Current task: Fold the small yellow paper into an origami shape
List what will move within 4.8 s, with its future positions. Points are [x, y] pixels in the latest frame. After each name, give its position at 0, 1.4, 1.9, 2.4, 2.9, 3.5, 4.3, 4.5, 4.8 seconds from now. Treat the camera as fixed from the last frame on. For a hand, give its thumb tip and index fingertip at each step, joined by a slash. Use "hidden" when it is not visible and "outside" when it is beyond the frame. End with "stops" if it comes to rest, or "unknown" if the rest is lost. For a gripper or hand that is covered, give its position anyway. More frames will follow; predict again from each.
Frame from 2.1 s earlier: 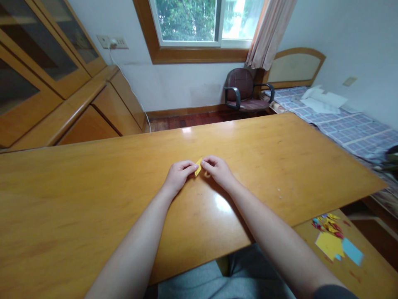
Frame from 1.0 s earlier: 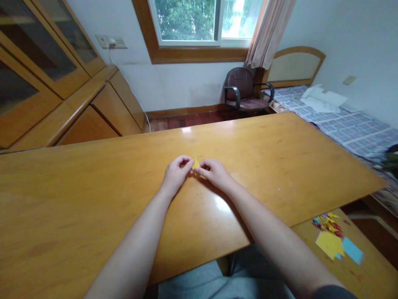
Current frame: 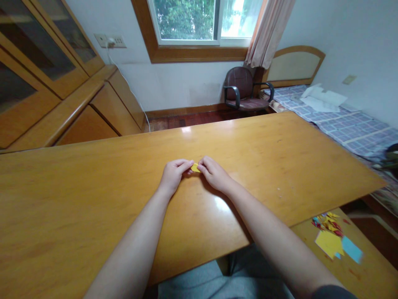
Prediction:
left hand: [193, 163]/[193, 170] [195, 162]/[196, 168] [196, 163]/[196, 168] [194, 160]/[192, 165] [186, 154]/[191, 162] [193, 162]/[194, 167] stops

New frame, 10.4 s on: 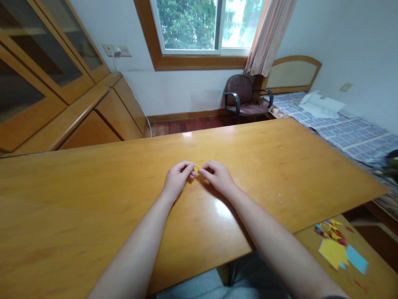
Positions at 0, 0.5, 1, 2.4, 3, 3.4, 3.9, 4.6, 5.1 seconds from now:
left hand: [194, 166]/[195, 169] [193, 164]/[198, 165] [195, 166]/[196, 167] [195, 165]/[196, 165] [195, 165]/[193, 164] [195, 166]/[191, 159] [192, 165]/[191, 155] [196, 169]/[197, 160] [196, 170]/[194, 159]

